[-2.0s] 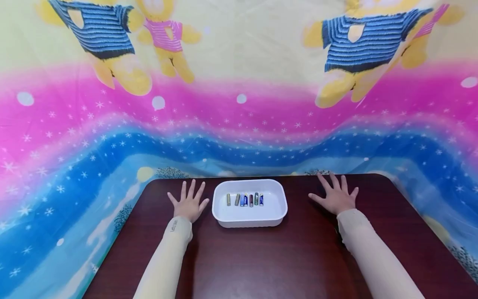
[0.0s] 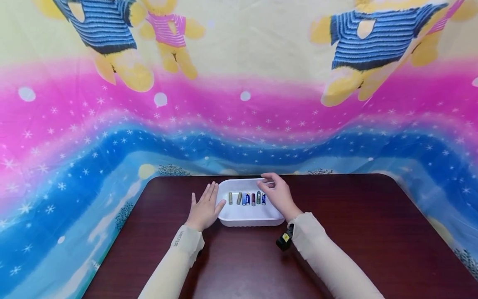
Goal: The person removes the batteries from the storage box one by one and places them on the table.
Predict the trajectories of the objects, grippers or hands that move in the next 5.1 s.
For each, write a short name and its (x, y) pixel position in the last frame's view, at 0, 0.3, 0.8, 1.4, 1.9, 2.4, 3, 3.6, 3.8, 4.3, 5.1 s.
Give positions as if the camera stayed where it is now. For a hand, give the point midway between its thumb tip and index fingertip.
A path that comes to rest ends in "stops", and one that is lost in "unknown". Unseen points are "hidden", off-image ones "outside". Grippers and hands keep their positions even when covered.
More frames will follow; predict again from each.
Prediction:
right hand: (261, 179) (251, 184) (240, 190) (234, 196) (232, 197) (231, 197) (231, 196) (230, 200) (230, 200) (232, 198) (236, 197)

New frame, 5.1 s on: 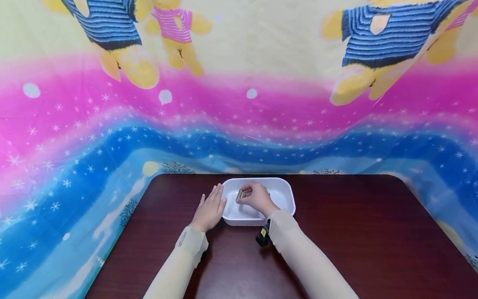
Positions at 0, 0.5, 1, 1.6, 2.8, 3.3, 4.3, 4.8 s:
gold battery: (239, 195) (240, 197) (241, 202) (239, 211) (228, 235) (228, 239) stops
right hand: (241, 196) (242, 199) (244, 203) (241, 212) (230, 236) (229, 241) (228, 245) unknown

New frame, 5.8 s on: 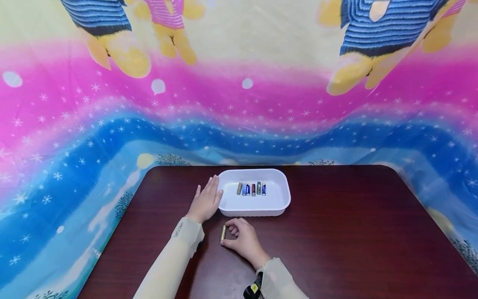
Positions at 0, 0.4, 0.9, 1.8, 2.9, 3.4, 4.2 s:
right hand: (225, 236) (225, 234) (229, 229) (236, 211) (242, 181) (238, 180) (240, 186)

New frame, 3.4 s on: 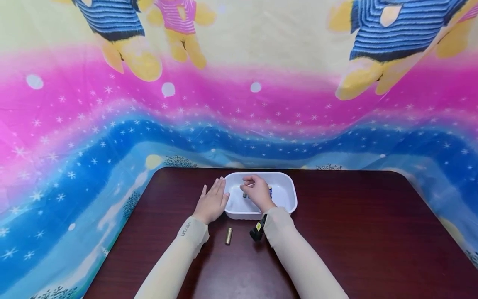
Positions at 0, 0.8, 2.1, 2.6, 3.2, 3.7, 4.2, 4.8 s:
right hand: (244, 183) (246, 189) (246, 193) (245, 191) (245, 187) (246, 185) (248, 186) (250, 188)

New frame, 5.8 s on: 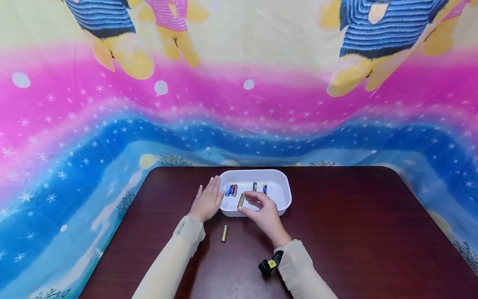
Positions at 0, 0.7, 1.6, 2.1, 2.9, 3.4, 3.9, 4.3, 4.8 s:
gold battery: (241, 200) (235, 221) (233, 229) (231, 232) stops
right hand: (243, 201) (237, 222) (235, 230) (232, 233) stops

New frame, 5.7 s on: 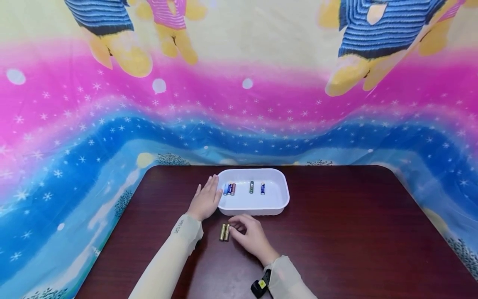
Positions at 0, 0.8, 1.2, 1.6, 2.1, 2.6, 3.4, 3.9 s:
right hand: (231, 226) (234, 200) (234, 187) (231, 178) (229, 180) (228, 184) (226, 188) (226, 188)

